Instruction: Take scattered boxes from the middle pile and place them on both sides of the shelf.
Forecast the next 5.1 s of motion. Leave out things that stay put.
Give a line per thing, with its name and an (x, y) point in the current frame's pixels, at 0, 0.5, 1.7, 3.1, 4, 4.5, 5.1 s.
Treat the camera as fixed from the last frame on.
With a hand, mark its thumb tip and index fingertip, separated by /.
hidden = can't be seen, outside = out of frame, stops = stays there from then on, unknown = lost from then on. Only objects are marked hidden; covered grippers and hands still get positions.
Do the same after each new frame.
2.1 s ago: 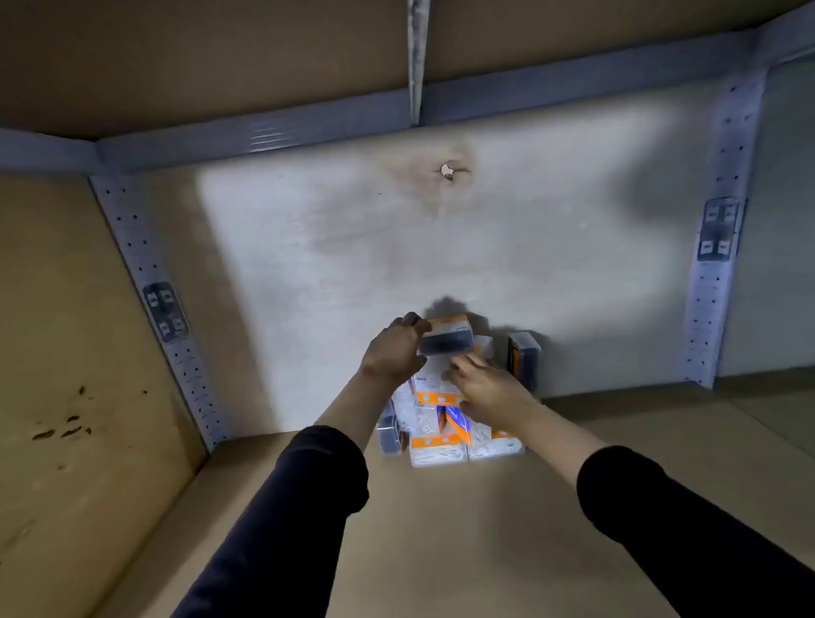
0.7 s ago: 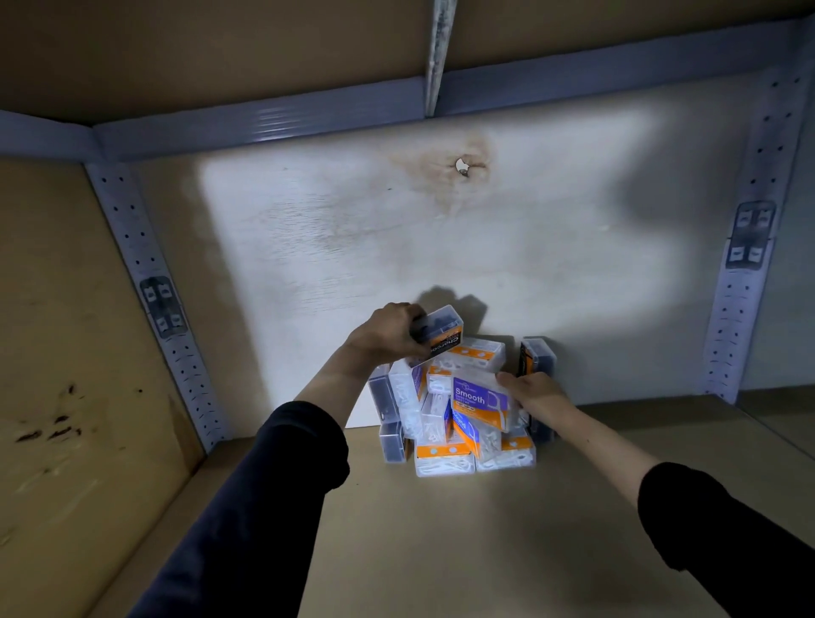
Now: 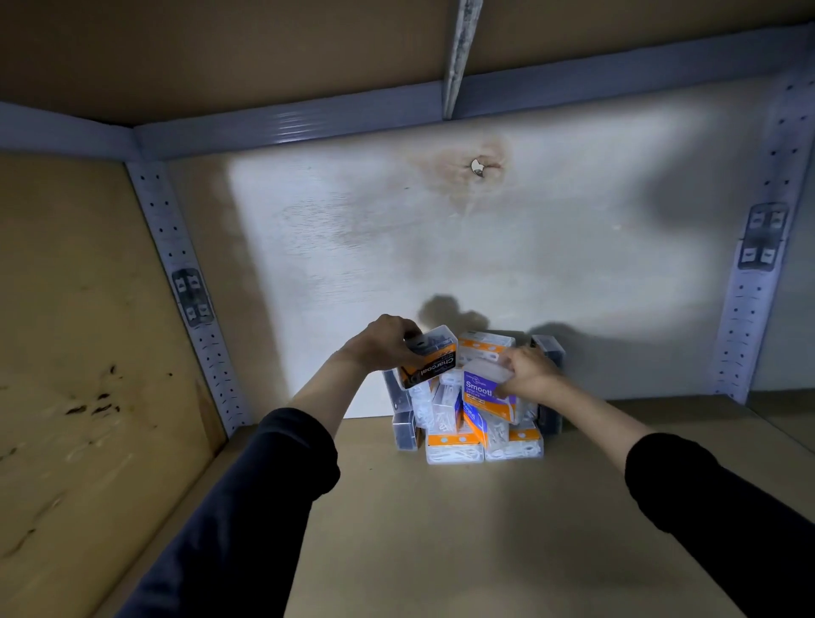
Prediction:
black Charcoal floss box: (427, 357) (512, 505) (584, 533) stops
purple Smooth floss box: (490, 389) (667, 496) (752, 548) stops
black Charcoal floss box: (549, 353) (549, 353) (549, 353) (546, 370) (597, 492) (572, 583) (572, 575)
purple Smooth floss box: (485, 345) (485, 345) (485, 345) (494, 346) (473, 416) (469, 448) (580, 452)
left hand: (426, 357)/(419, 344) (491, 500)/(500, 467) (557, 479)/(552, 456) (492, 366)/(493, 332) (477, 413)/(478, 391) (470, 444)/(472, 433) (590, 459)/(593, 427)
right hand: (493, 392)/(498, 370) (675, 498)/(668, 472) (663, 451)/(670, 449) (552, 377)/(564, 358) (611, 503)/(601, 460) (587, 590)/(575, 544) (671, 599)/(664, 572)

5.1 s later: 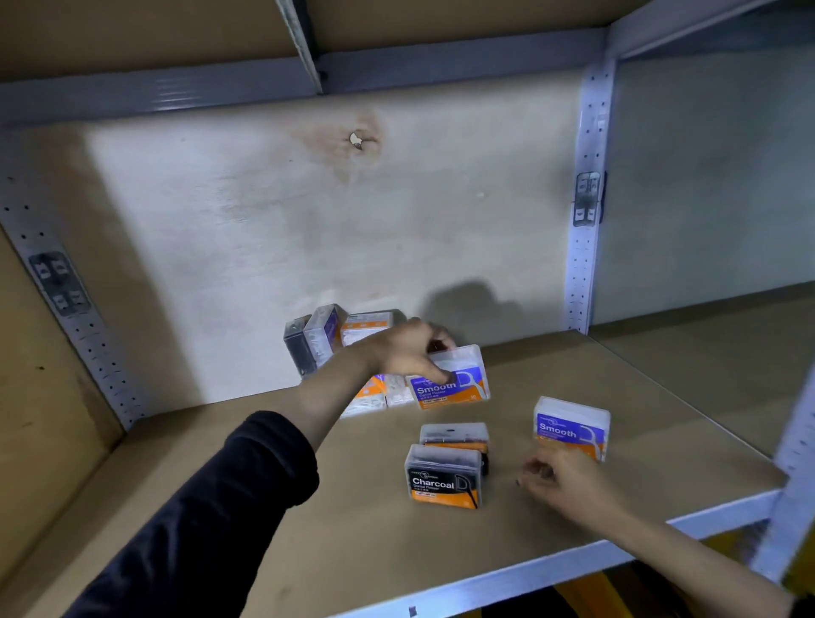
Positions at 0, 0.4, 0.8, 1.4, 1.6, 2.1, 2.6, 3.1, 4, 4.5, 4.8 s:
purple Smooth floss box: (448, 377) (559, 425) (615, 464) (617, 463) (616, 451) stops
blue Round floss box: (381, 367) (381, 367) (381, 367) (381, 367) (381, 367) (381, 367) (381, 367) (395, 371) (420, 373) (354, 403) (259, 478)
purple Smooth floss box: (368, 326) (368, 326) (368, 326) (368, 326) (368, 326) (368, 326) (371, 326) (376, 329) (380, 329) (282, 378) (185, 420)
left hand: (450, 377)/(455, 354) (563, 422)/(564, 397) (623, 461)/(618, 431) (621, 455)/(624, 423) (609, 433)/(611, 412) (435, 368)/(441, 366) (353, 333)/(360, 314) (369, 338)/(372, 317) (373, 336)/(375, 323) (268, 374)/(276, 372) (179, 413)/(184, 397)
right hand: (513, 471)/(512, 456) (551, 529)/(526, 477) (534, 500)/(524, 497) (535, 507)/(526, 502) (524, 510)/(520, 481) (483, 415)/(477, 411) (383, 365)/(399, 364) (394, 371)/(410, 353) (415, 370)/(422, 360) (347, 406)/(362, 395) (252, 483)/(264, 457)

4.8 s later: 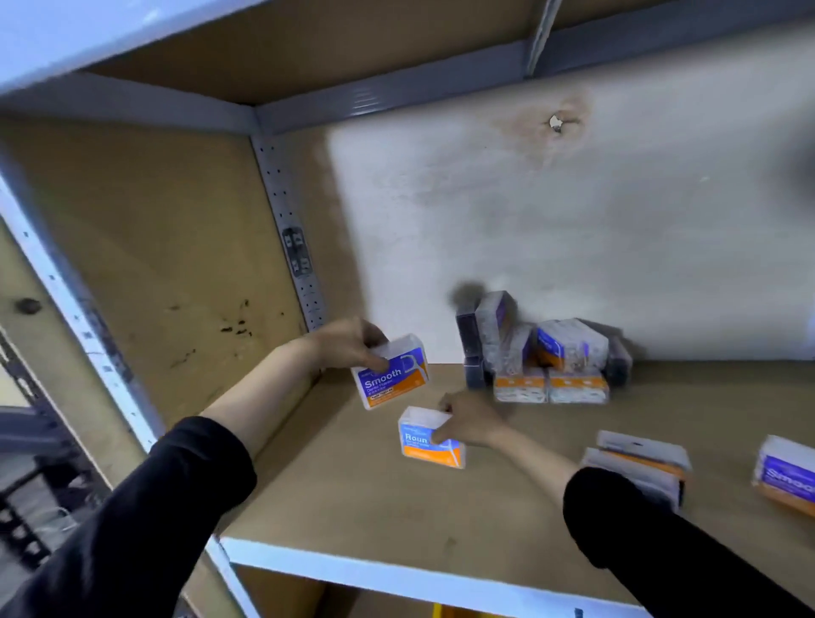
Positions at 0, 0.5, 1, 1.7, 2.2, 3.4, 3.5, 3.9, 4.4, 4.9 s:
blue Round floss box: (432, 437) (405, 442) stops
purple Smooth floss box: (390, 372) (451, 379) (692, 380) (763, 401) (792, 426) (784, 418) stops
blue Round floss box: (558, 344) (558, 344) (558, 344) (558, 344) (558, 344) (558, 344) (558, 344) (564, 351) (562, 361) (565, 368)
purple Smooth floss box: (585, 343) (585, 343) (585, 343) (585, 343) (585, 343) (585, 343) (585, 343) (585, 337) (597, 355) (605, 358)
left hand: (387, 365)/(387, 353) (445, 374)/(446, 362) (678, 380)/(671, 365) (766, 401)/(730, 387) (787, 430)/(747, 414) (550, 348)/(551, 337) (549, 345)/(551, 328) (555, 344)/(572, 322) (556, 360)/(574, 337) (568, 371)/(576, 348)
right hand: (430, 440)/(438, 420) (459, 442)/(459, 436) (710, 487)/(710, 464) (693, 503)/(702, 466) (692, 504)/(700, 467) (633, 378)/(632, 382) (614, 363)/(619, 363) (583, 341)/(593, 338) (600, 352)/(603, 351) (596, 357)/(604, 351)

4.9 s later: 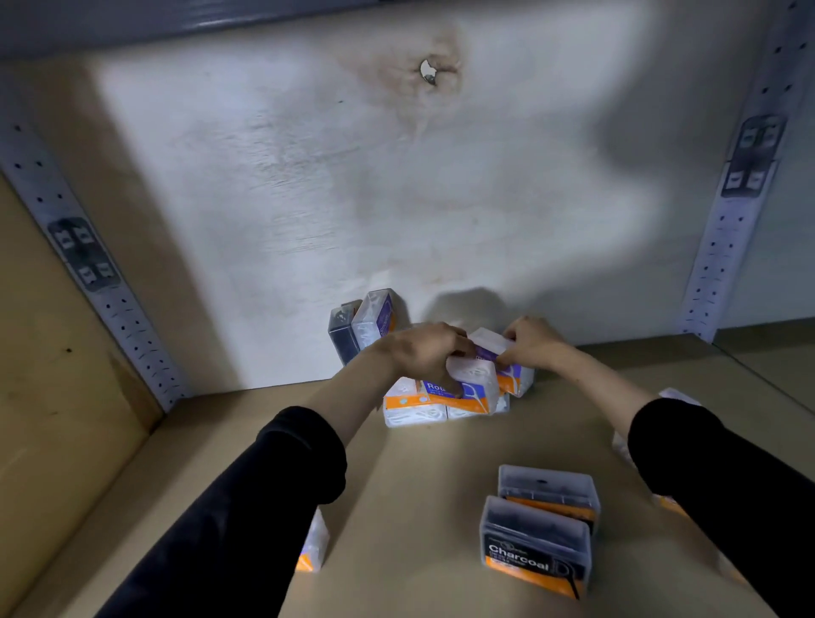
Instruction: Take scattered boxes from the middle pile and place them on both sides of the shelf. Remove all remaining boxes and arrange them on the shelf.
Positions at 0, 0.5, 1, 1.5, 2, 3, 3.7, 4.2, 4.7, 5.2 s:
blue Round floss box: (460, 385) (391, 444) (324, 543) (304, 613) stops
purple Smooth floss box: (502, 361) (472, 390) (428, 416) (426, 422) (465, 412) outside outside (810, 463) stops
left hand: (462, 389)/(470, 356) (401, 449)/(393, 418) (315, 555)/(337, 497) (296, 615)/(326, 553) (347, 614)/(359, 546) (687, 542)/(638, 489) (690, 544)/(641, 490) (656, 538)/(645, 515) (517, 404)/(528, 387) (474, 410)/(474, 378)
right hand: (492, 365)/(500, 354) (464, 402)/(479, 389) (420, 431)/(429, 403) (415, 439)/(427, 403) (458, 428)/(468, 402) outside outside (779, 422)/(778, 415) (588, 390)/(588, 379) (507, 361)/(527, 357)

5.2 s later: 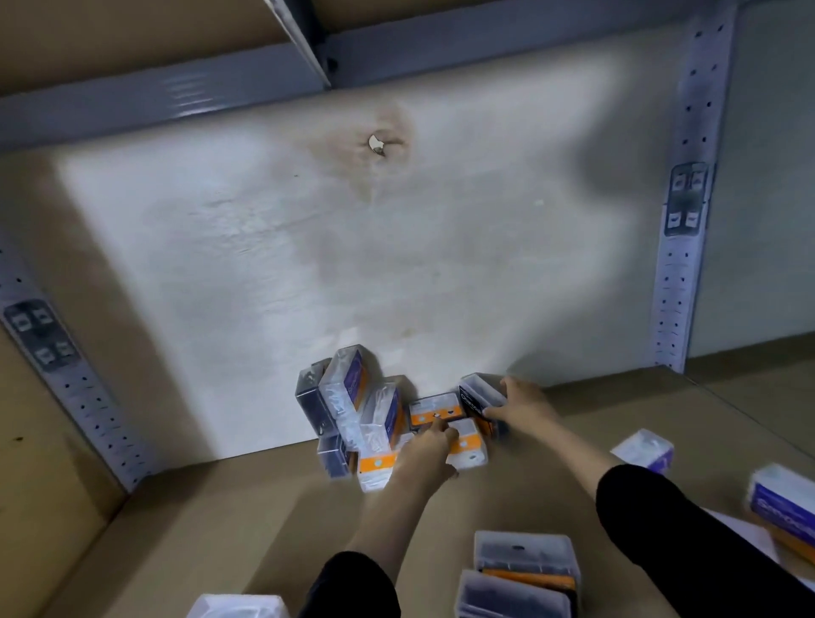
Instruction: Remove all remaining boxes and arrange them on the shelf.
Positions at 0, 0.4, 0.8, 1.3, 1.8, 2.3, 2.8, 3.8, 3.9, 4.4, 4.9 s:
blue Round floss box: (463, 445) (457, 446) (454, 442) (450, 457) (380, 504) (331, 521) (232, 557) (252, 574) stops
black Charcoal floss box: (483, 403) (503, 415) (505, 416) (526, 444) (519, 496) (515, 502) stops
left hand: (451, 466)/(450, 431) (451, 438)/(453, 424) (462, 443)/(450, 415) (450, 459)/(443, 425) (380, 505)/(372, 478) (331, 519)/(332, 479) (225, 565)/(243, 513) (262, 514)/(282, 484) (284, 461)/(294, 451) (348, 359)/(332, 353) (355, 368)/(338, 361)
right hand: (480, 411)/(499, 405) (505, 421)/(520, 414) (494, 415)/(509, 410) (519, 446)/(524, 427) (512, 512)/(513, 487) (451, 499)/(449, 471) outside/(347, 607) (357, 582)/(357, 556) (370, 532)/(363, 506) (404, 418)/(379, 385) (397, 425)/(377, 391)

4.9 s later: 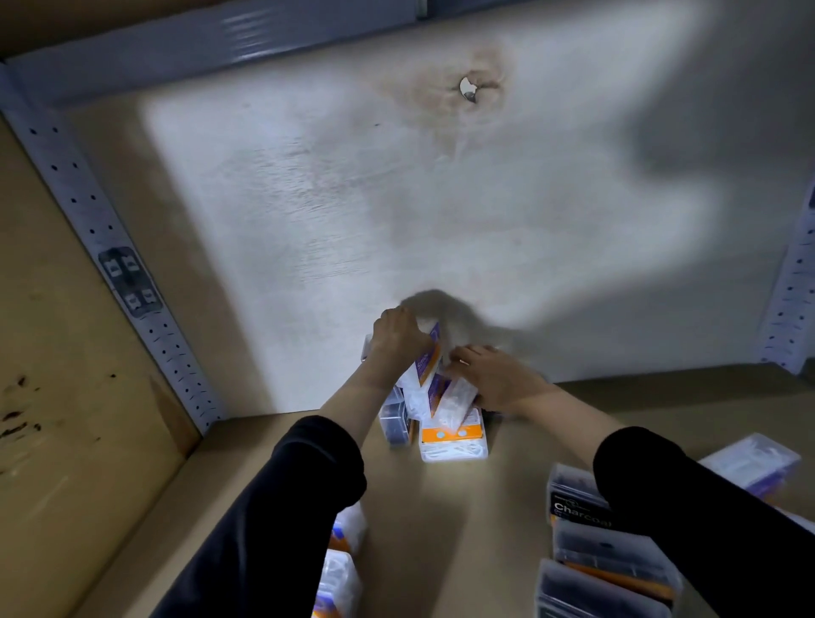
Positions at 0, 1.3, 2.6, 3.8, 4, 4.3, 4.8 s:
blue Round floss box: (452, 401) (412, 609) (421, 610) stops
purple Smooth floss box: (424, 354) (347, 476) (666, 422) (697, 439) stops
purple Smooth floss box: (418, 395) (418, 395) (418, 395) (418, 395) (440, 386) (427, 382) (439, 389)
left hand: (423, 336)/(405, 327) (359, 469)/(347, 419) (666, 413)/(642, 378) (513, 375)/(516, 358) (443, 352)/(445, 332) (426, 358)/(412, 353) (431, 373)/(423, 371)
right hand: (464, 399)/(443, 362) (403, 608)/(410, 537) outside/(684, 572) (673, 517)/(658, 501) (596, 455)/(580, 436) (519, 410)/(509, 385) (505, 398)/(504, 380)

